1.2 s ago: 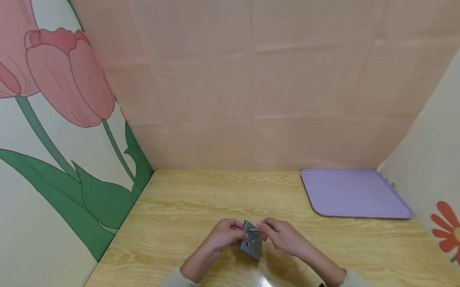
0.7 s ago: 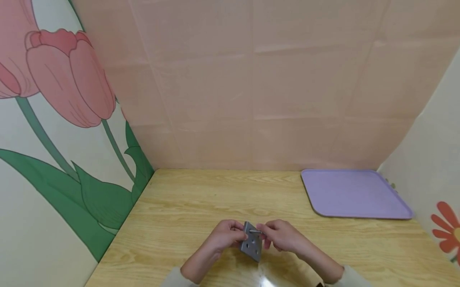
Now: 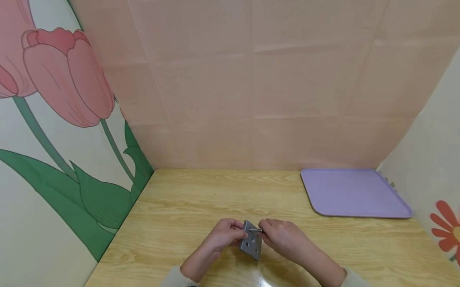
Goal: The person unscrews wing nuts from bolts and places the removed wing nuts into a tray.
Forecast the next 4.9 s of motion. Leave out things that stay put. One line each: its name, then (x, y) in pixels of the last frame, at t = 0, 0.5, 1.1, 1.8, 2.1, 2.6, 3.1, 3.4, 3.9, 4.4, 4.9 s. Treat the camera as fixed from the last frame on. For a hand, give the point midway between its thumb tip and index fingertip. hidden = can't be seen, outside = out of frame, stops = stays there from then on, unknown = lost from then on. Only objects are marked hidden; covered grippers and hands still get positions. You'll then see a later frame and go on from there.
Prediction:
gray metal plate with holes and a bolt: (252, 242) (252, 241) (251, 242) (251, 241) (251, 241) (250, 241) (251, 241) (251, 241) (252, 242) (260, 248) (264, 250)
small silver wing nut: (262, 230) (263, 232) (262, 231) (261, 230) (261, 229) (261, 228) (263, 228) (264, 228) (268, 225) (275, 219) (290, 210)
left hand: (255, 234) (255, 234) (254, 234) (254, 232) (254, 232) (254, 232) (254, 233) (254, 233) (254, 235) (259, 242) (263, 245)
right hand: (270, 233) (267, 227) (266, 232) (270, 229) (271, 230) (265, 232) (267, 232) (267, 231) (270, 227) (279, 222) (296, 211)

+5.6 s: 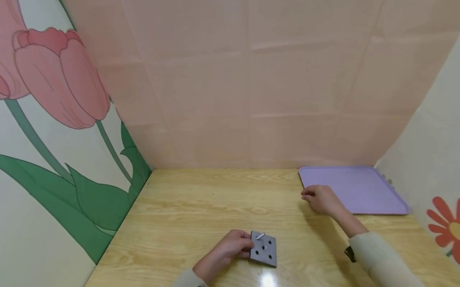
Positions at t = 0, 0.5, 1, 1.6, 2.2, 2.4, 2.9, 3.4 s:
small silver wing nut: (304, 196) (312, 195) stops
right hand: (311, 196) (319, 195) (323, 198) (321, 198) (320, 198) (320, 199) (322, 199) (320, 196)

